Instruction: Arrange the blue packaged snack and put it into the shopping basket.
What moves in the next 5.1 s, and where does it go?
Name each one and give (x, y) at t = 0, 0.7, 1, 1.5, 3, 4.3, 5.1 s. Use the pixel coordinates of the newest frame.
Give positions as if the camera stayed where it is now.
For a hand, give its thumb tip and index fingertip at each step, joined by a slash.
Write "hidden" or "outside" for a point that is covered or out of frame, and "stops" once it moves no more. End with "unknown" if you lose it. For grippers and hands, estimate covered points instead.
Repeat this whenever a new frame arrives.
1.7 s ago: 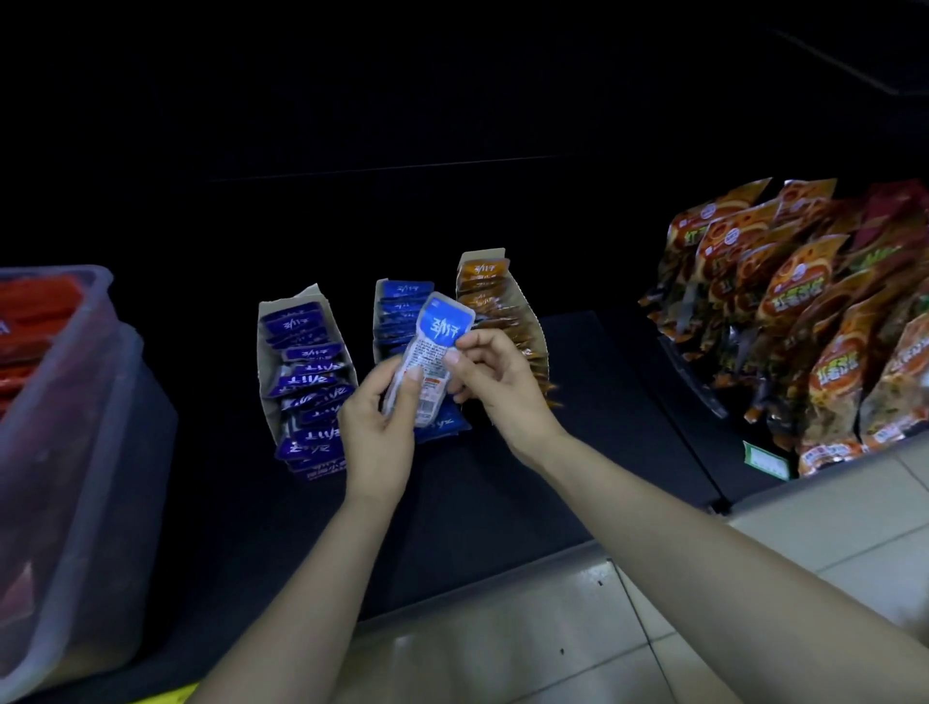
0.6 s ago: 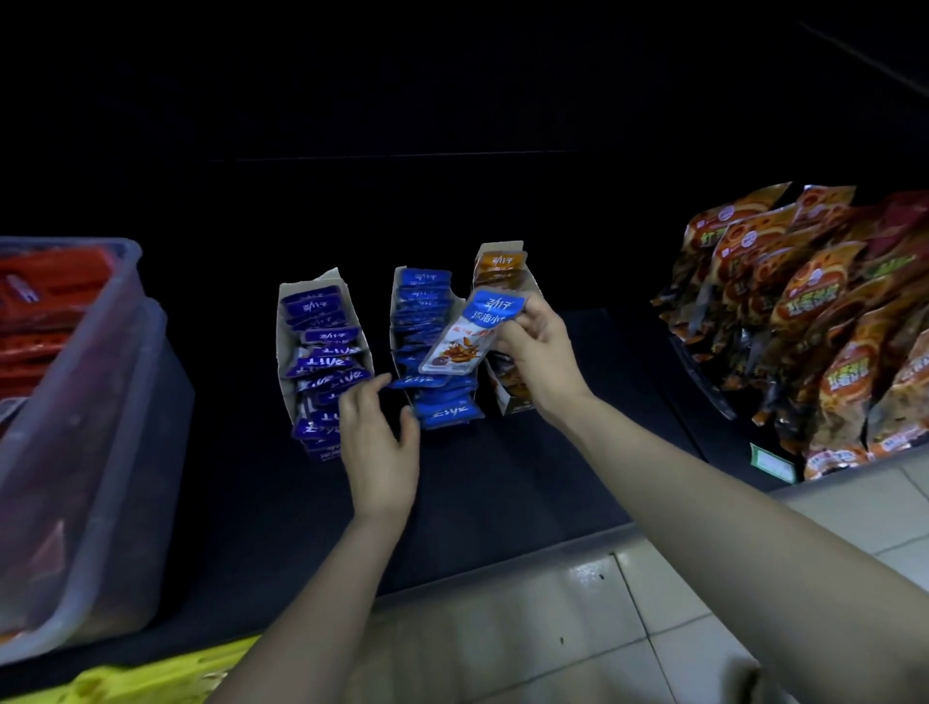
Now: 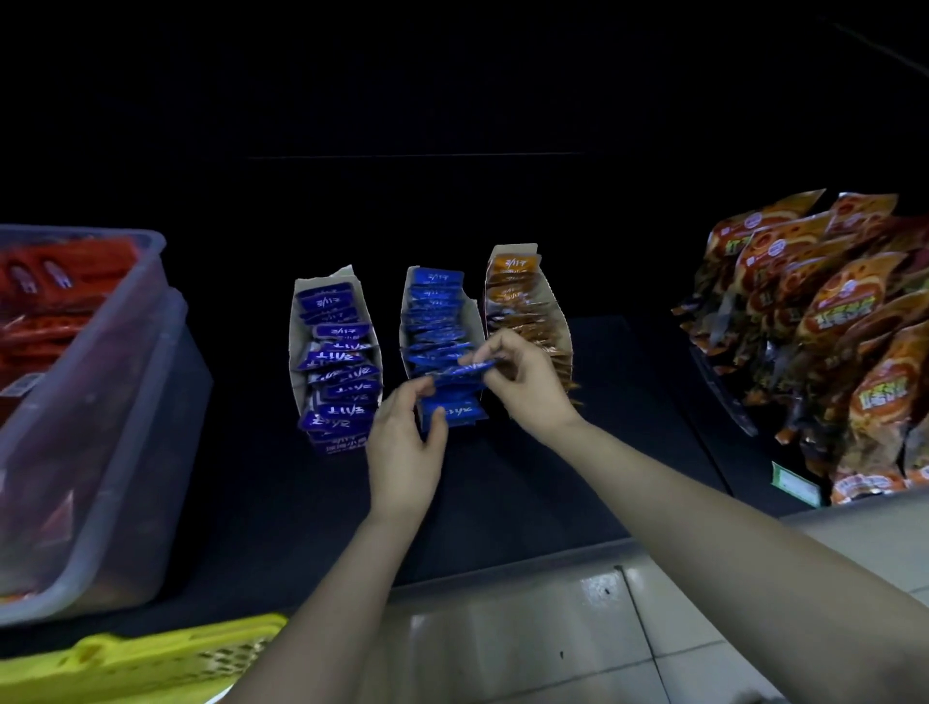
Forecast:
blue and white snack packet: (463, 373) (444, 372) (443, 374) hidden hidden hidden hidden
blue and white snack packet: hidden hidden hidden (448, 353) (471, 358) (456, 344) (443, 359)
left hand: (437, 408)/(432, 377) (428, 415)/(417, 367) (441, 415)/(433, 363) (445, 411)/(442, 374) (461, 365)/(459, 354) (450, 425)/(440, 378) (448, 408)/(436, 358)
right hand: (489, 372)/(478, 363) (462, 375)/(463, 364) (459, 371)/(460, 365) (476, 355)/(473, 347) (494, 340)/(505, 320) (473, 333)/(463, 327) (460, 362)/(453, 358)

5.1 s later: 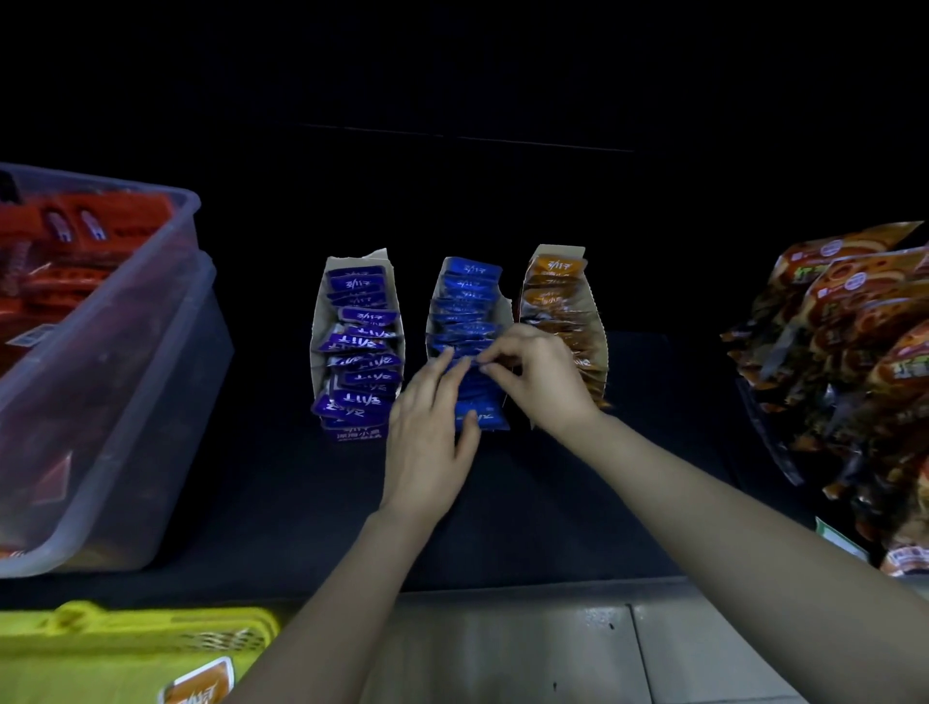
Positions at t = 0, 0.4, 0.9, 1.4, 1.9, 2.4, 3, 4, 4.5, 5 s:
blue and white snack packet: hidden hidden (467, 334) (460, 340) (467, 342) (474, 339) (508, 321) (519, 335) (503, 307) (473, 347)
left hand: (468, 412)/(462, 357) (462, 414)/(462, 375) (457, 393)/(460, 379) (457, 400)/(459, 372) (461, 408)/(463, 366) (464, 406)/(460, 359) (521, 395)/(486, 333) (501, 385)/(504, 351) (464, 422)/(454, 364) (459, 420)/(453, 366)
right hand: (487, 365)/(480, 360) (489, 346)/(480, 338) (480, 352)/(478, 338) (489, 325)/(486, 317) (487, 349)/(494, 339) (513, 329)/(511, 327) (551, 314)/(551, 320) (519, 333)/(523, 318) (540, 308)/(539, 290) (498, 337)/(491, 332)

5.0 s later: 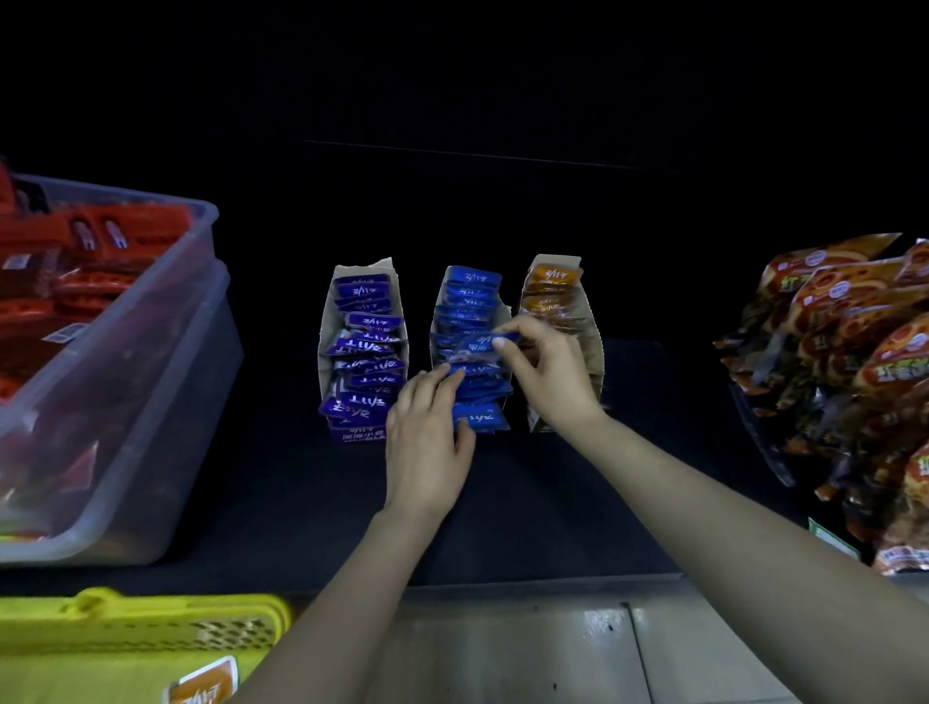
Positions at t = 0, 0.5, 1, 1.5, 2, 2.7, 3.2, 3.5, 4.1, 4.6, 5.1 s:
blue and white snack packet: hidden hidden hidden (467, 344) (518, 318) (494, 356) (512, 353) (512, 364) (497, 322) (468, 352) hidden
left hand: (461, 420)/(455, 369) (463, 409)/(455, 347) (461, 413)/(464, 369) (462, 411)/(465, 361) (487, 401)/(466, 340) (480, 358)/(502, 348) (507, 398)/(502, 338) (510, 405)/(493, 349) (472, 417)/(454, 361) (470, 415)/(447, 359) (475, 411)/(467, 364)
right hand: (498, 340)/(492, 336) (485, 356)/(476, 347) (479, 350)/(478, 339) (496, 339)/(494, 339) (559, 319)/(556, 325) (515, 343)/(518, 311) (520, 337)/(515, 336) (536, 347)/(523, 337) (529, 318)/(519, 308) (495, 353)/(482, 344) (516, 343)/(504, 326)

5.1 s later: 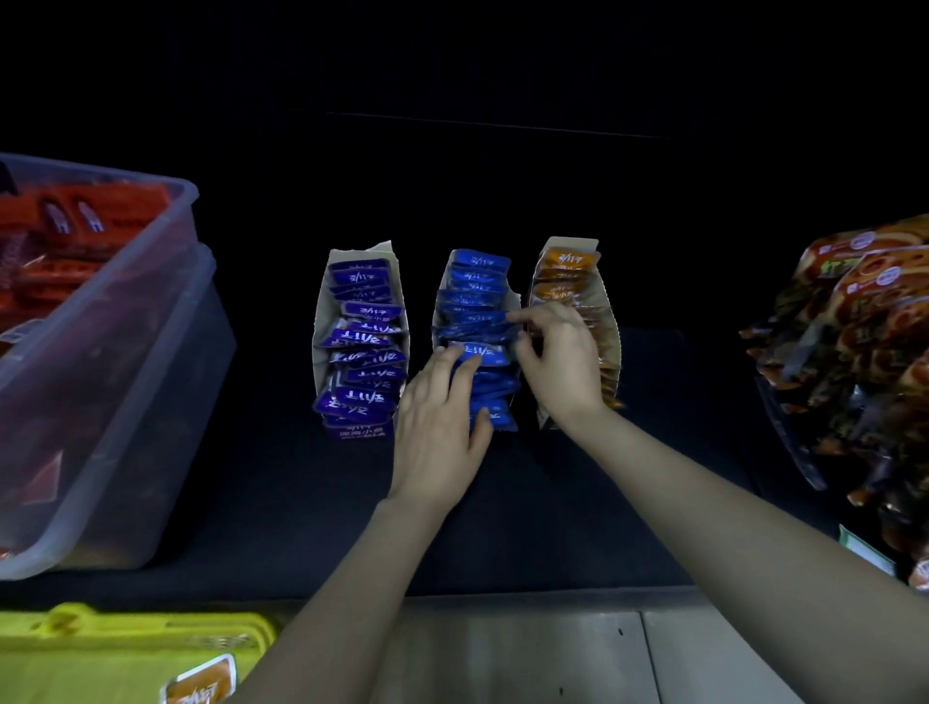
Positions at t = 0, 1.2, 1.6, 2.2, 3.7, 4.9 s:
blue and white snack packet: hidden (477, 330) (485, 333) (514, 337) (499, 310) (475, 351)
left hand: (480, 410)/(472, 358) (478, 410)/(475, 351) (482, 404)/(474, 343) (501, 374)/(494, 319) (483, 409)/(467, 350) (471, 404)/(466, 355)
right hand: (525, 335)/(512, 316) (516, 334)/(515, 326) (533, 331)/(528, 333) (557, 301)/(537, 316) (536, 308)/(531, 293) (525, 330)/(510, 318)

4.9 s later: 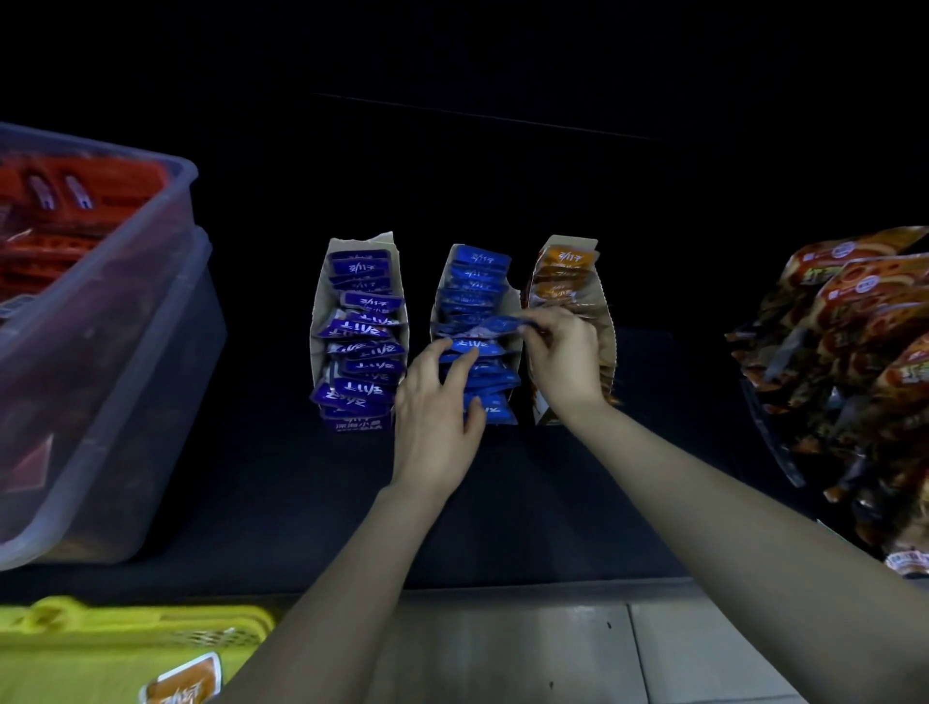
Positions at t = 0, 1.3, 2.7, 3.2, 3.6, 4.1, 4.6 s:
blue and white snack packet: (483, 325) (473, 327) (501, 319) (512, 357) (524, 328) (541, 276) (504, 313)
left hand: (472, 398)/(467, 349) (467, 392)/(468, 343) (479, 367)/(486, 321) (482, 367)/(497, 342) (525, 375)/(521, 327) (483, 380)/(467, 312) (476, 388)/(448, 327)
right hand: (526, 326)/(511, 313) (500, 330)/(503, 318) (543, 308)/(533, 313) (535, 336)/(537, 319) (514, 327)/(524, 302) (559, 278)/(566, 266) (522, 322)/(523, 306)

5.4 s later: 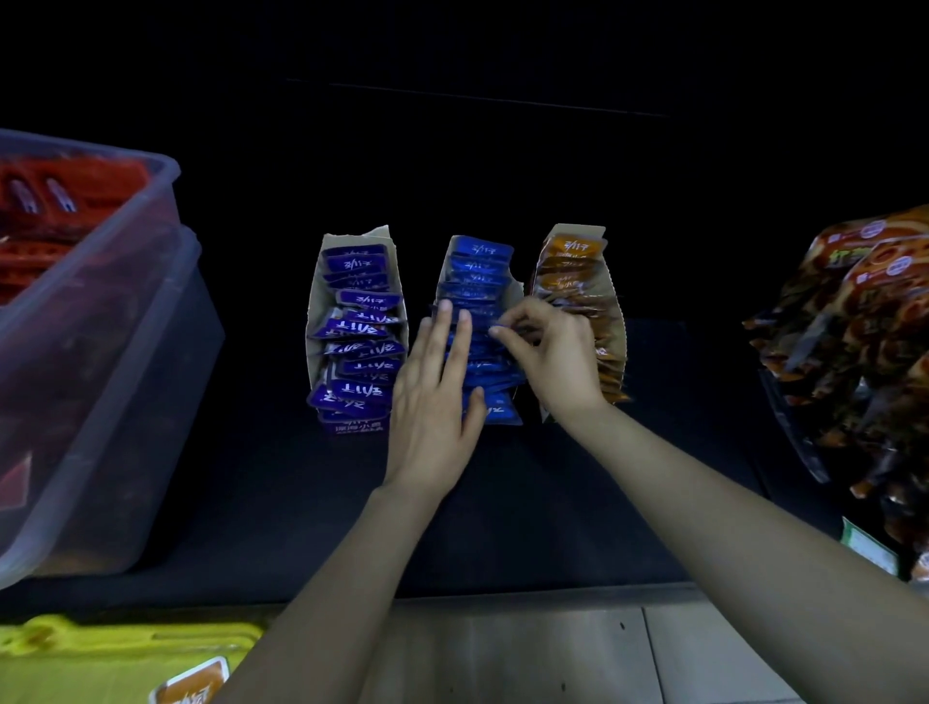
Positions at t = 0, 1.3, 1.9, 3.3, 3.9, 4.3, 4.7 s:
blue and white snack packet: hidden (486, 310) (507, 324) (549, 291) (494, 307) (479, 317) hidden
left hand: (474, 386)/(457, 311) (473, 387)/(459, 322) (502, 376)/(465, 300) (493, 375)/(468, 313) (490, 392)/(463, 325) (481, 386)/(456, 311) (489, 383)/(476, 302)
right hand: (495, 328)/(501, 328) (523, 307)/(519, 305) (554, 299)/(558, 305) (594, 282)/(601, 278) (523, 305)/(517, 301) (502, 322)/(493, 317) (524, 302)/(514, 295)

